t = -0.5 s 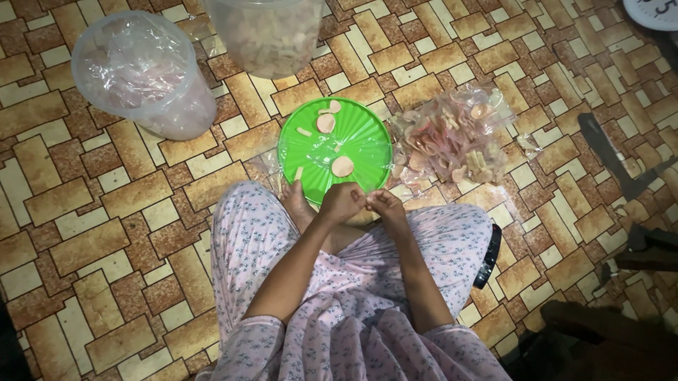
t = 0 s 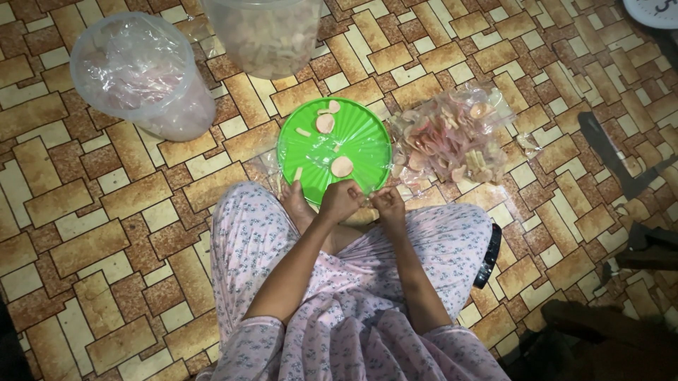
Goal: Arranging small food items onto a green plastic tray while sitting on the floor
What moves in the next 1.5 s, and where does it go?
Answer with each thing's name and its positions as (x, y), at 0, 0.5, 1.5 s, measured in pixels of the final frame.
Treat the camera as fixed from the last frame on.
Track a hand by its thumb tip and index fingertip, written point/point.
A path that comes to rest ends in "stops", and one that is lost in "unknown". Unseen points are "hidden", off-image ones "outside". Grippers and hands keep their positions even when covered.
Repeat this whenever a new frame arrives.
left hand: (364, 199)/(361, 196) (365, 197)/(359, 197) (363, 190)/(359, 171)

